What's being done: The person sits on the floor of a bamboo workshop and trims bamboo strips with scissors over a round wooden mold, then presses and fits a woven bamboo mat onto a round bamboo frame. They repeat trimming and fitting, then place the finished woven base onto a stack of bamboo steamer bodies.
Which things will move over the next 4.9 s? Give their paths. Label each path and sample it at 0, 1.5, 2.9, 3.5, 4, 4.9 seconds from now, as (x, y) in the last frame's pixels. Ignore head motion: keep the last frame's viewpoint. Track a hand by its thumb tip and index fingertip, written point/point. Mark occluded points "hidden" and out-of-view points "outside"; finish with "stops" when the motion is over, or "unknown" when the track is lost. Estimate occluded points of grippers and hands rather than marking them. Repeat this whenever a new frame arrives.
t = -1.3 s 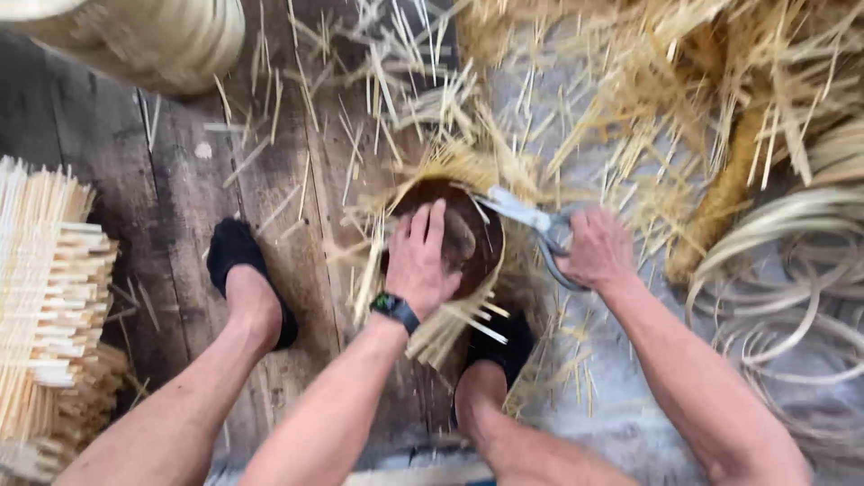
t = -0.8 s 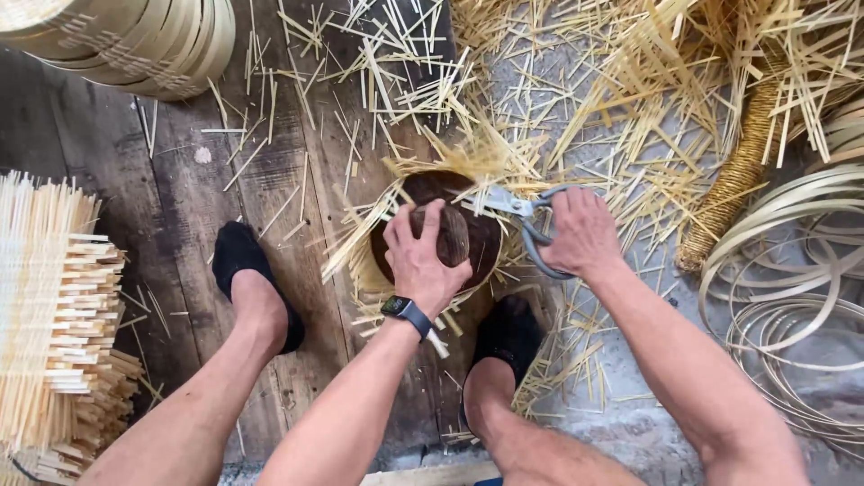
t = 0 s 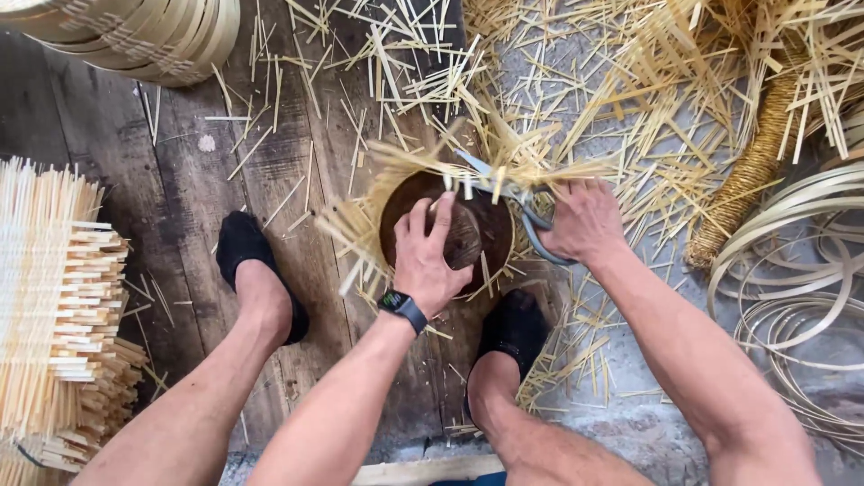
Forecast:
grey metal scissors: (520, 197) (532, 199) (622, 170) (603, 166) stops
round dark wooden mold with knob: (450, 235) (440, 236) (442, 239) (458, 251) (454, 256) (473, 257)
round woven bamboo base: (374, 227) (372, 241) (502, 239) (513, 266) (457, 319) (455, 196)
left hand: (466, 267)/(440, 189) (470, 270)/(446, 199) (403, 166)/(396, 180) (429, 168)/(420, 166) (397, 232)/(393, 229) (428, 239)/(421, 200)
right hand: (534, 222)/(553, 185) (544, 216)/(567, 198) (583, 222)/(615, 198) (515, 237)/(522, 235) (519, 252)/(511, 260) (466, 265)/(513, 217)

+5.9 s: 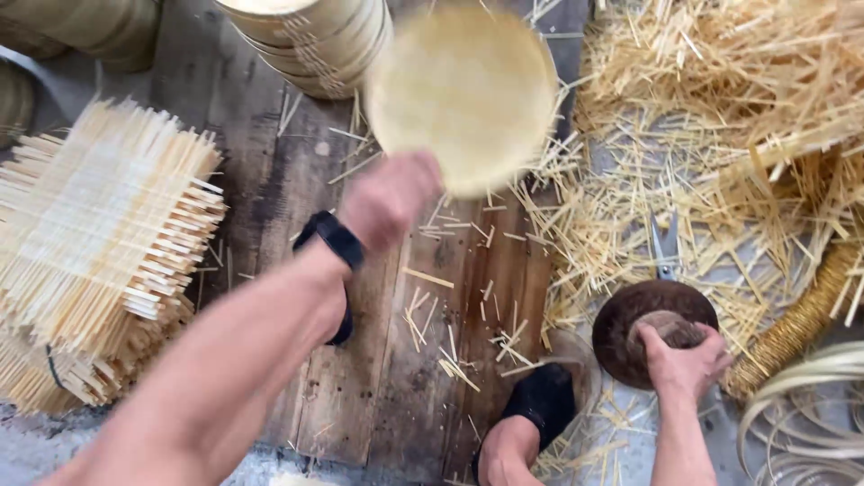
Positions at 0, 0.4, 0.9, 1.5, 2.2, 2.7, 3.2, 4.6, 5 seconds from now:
round dark wooden mold with knob: (656, 333) (662, 336) (662, 337) (468, 287) (470, 296) (470, 296) hidden hidden hidden
round woven bamboo base: (460, 99) outside outside hidden hidden hidden hidden hidden hidden
woven bamboo mat: (97, 209) (97, 209) (97, 209) (97, 209) (113, 229) (87, 236) (485, 274) (495, 263) (495, 263)
left hand: (414, 189)/(434, 181) (260, 12)/(283, 3) (278, 22)/outside (432, 238)/(432, 222) (200, 251)/(221, 228) outside (479, 397)/(488, 363) (474, 360)/(502, 298) (469, 358)/(498, 292)
right hand: (643, 327)/(705, 326) (653, 335)/(719, 331) (657, 338)/(722, 333) (549, 292)/(538, 292) (581, 326)/(570, 327) (575, 324)/(560, 321) (572, 333)/(571, 318) (725, 369)/(752, 369) outside

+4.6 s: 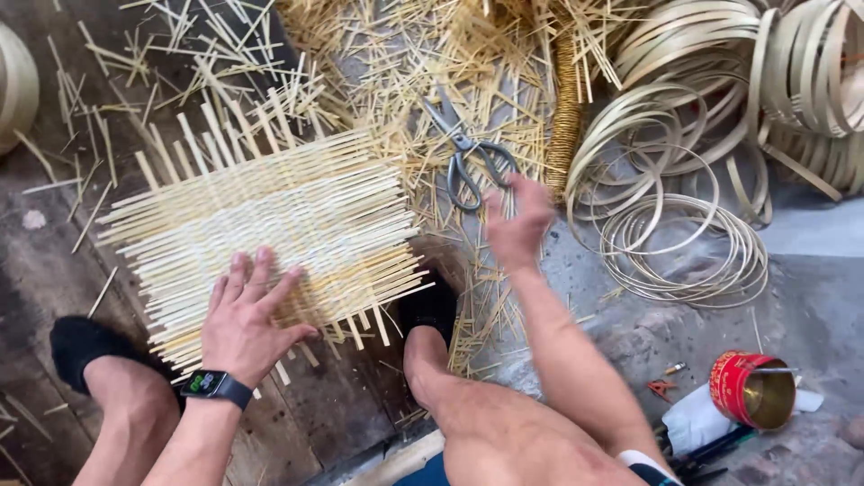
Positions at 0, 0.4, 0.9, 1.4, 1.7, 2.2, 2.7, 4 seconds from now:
woven bamboo mat: (263, 240) (260, 241) (227, 293) (227, 293) (227, 293) (227, 293) (227, 293) (265, 279)
thin bamboo hoop: hidden (683, 246) (460, 240) (396, 379) (313, 261) (266, 265) (304, 260) (305, 258)
left hand: (317, 332)/(301, 264) (310, 335)/(294, 261) (326, 224)/(355, 210) (233, 222)/(289, 302) (147, 248)/(235, 239) (137, 245)/(167, 270) (228, 279)/(221, 276) (243, 288)/(237, 279)
right hand: (493, 192)/(508, 179) (625, 234)/(628, 230) (492, 168)/(496, 135) (292, 286)/(282, 281) (321, 180)/(336, 165) (346, 185)/(336, 197) (363, 220)/(361, 203) (358, 214)/(366, 211)

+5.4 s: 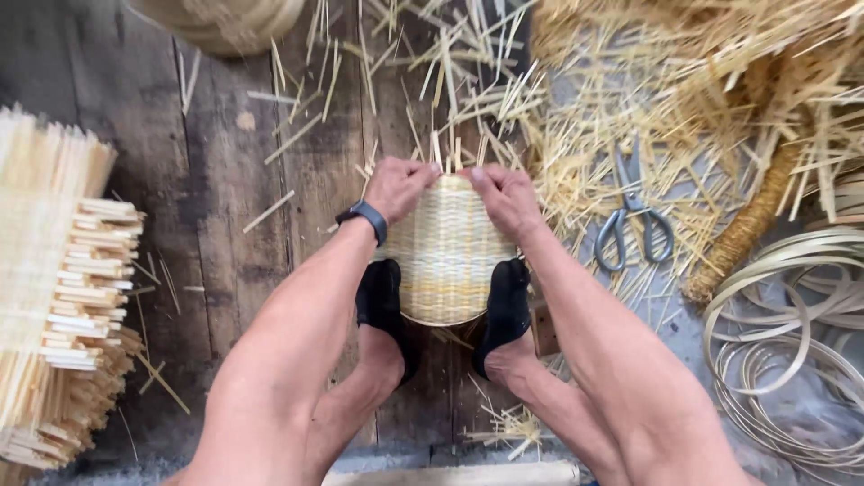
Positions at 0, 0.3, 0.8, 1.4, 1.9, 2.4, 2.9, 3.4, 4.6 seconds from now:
grey metal scissors: (632, 205) (632, 205) (617, 203) (600, 234) (548, 258) (562, 232) (547, 212) (546, 218) (517, 218)
woven bamboo mat: (443, 250) (450, 245) (396, 246) (541, 229) (492, 163) (495, 164) (489, 170) (410, 231) (428, 204)
bunch of bamboo offcuts: hidden hidden hidden hidden hidden hidden (580, 210) (570, 210) (556, 226)
left hand: (434, 169)/(431, 175) (453, 208)/(444, 169) (458, 295)/(477, 289) (490, 260)/(491, 196) (513, 249)/(475, 194) (508, 260)/(489, 197) (493, 277)/(508, 217) (507, 257)/(468, 200) (482, 285)/(472, 216)
right hand: (473, 174)/(462, 177) (689, 199)/(681, 189) (598, 254)/(620, 238) (599, 275)/(613, 258) (539, 281)/(569, 270) (576, 256)/(588, 246) (569, 235)/(582, 224) (564, 254)/(586, 218) (569, 236)/(575, 219)

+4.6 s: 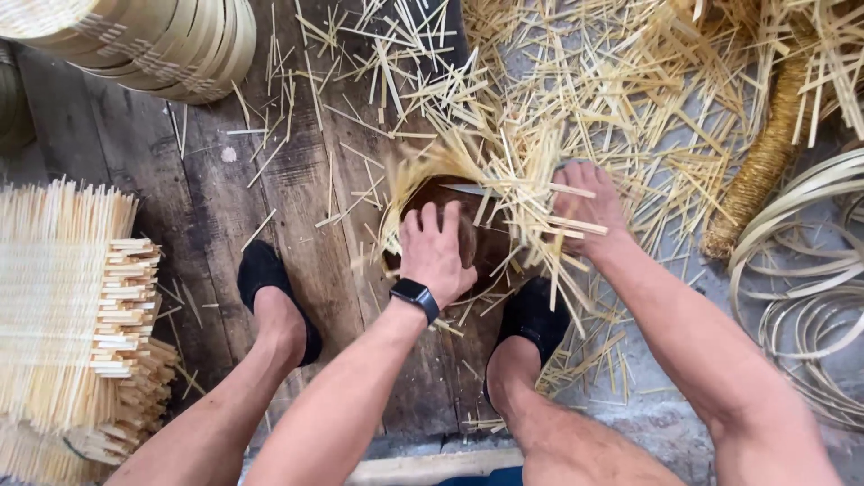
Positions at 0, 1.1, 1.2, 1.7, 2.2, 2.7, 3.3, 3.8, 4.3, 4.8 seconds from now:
grey metal scissors: (506, 193) (517, 186) (523, 181) (512, 186) (501, 182) (512, 192) (565, 236) (606, 269) (552, 219) (588, 177)
woven bamboo mat: (398, 196) (424, 184) (429, 182) (430, 175) (430, 184) (419, 184) (441, 183) (444, 187) (441, 182) (505, 244)
bunch of bamboo offcuts: (527, 196) (519, 187) (519, 180) (514, 174) (528, 185) (538, 199) (595, 134) (680, 53) hidden hidden
left hand: (467, 268)/(444, 199) (447, 222)/(389, 162) (450, 224)/(395, 163) (452, 227)/(392, 161) (479, 266)/(434, 197) (459, 280)/(456, 203) (434, 286)/(467, 222) (451, 291)/(464, 223) (469, 279)/(466, 221) (459, 239)/(425, 188)
right hand: (570, 204)/(576, 184) (575, 206)/(578, 189) (569, 197)/(571, 177) (557, 188)/(559, 178) (569, 213)/(570, 184) (572, 204)/(569, 194) (603, 122)/(609, 133) (616, 286)/(627, 278) (561, 242)/(589, 220) (593, 214)/(618, 197)

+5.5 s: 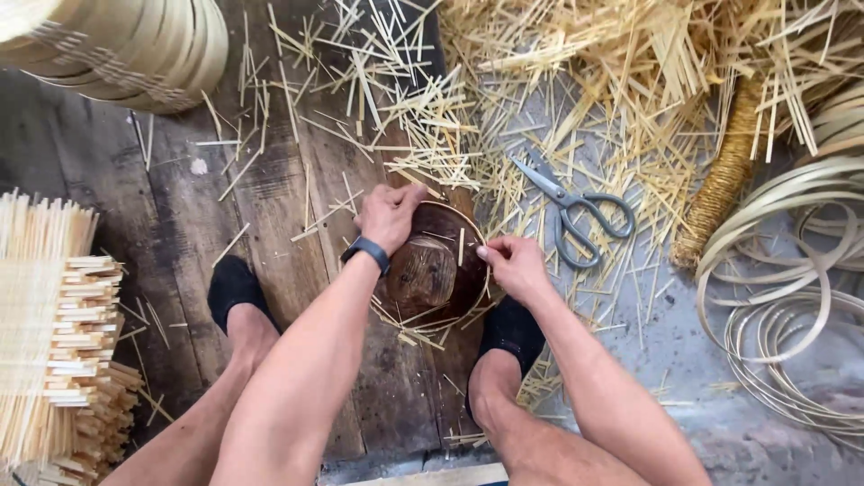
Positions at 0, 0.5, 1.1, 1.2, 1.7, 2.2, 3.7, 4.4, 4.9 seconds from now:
round dark wooden mold with knob: (427, 265) (424, 261) (432, 247) (429, 248) (476, 273) (582, 250) (364, 296) (308, 274) (308, 274)
woven bamboo mat: (432, 321) (427, 326) (436, 315) (432, 316) (413, 249) (392, 229) outside outside outside
thin bamboo hoop: (427, 263) (424, 261) (433, 248) (429, 250) (413, 250) (392, 229) outside outside outside
left hand: (426, 188)/(417, 192) (366, 252)/(362, 250) (397, 282)/(404, 282) (392, 281)/(388, 263) (353, 236)/(372, 240) (358, 286)/(335, 247) outside outside outside/(16, 54)
right hand: (482, 251)/(490, 252) (486, 260)/(486, 260) (485, 269)/(485, 276) (487, 260)/(497, 251) (504, 279)/(493, 230) (636, 258)/(601, 234) (385, 293)/(393, 226) outside outside

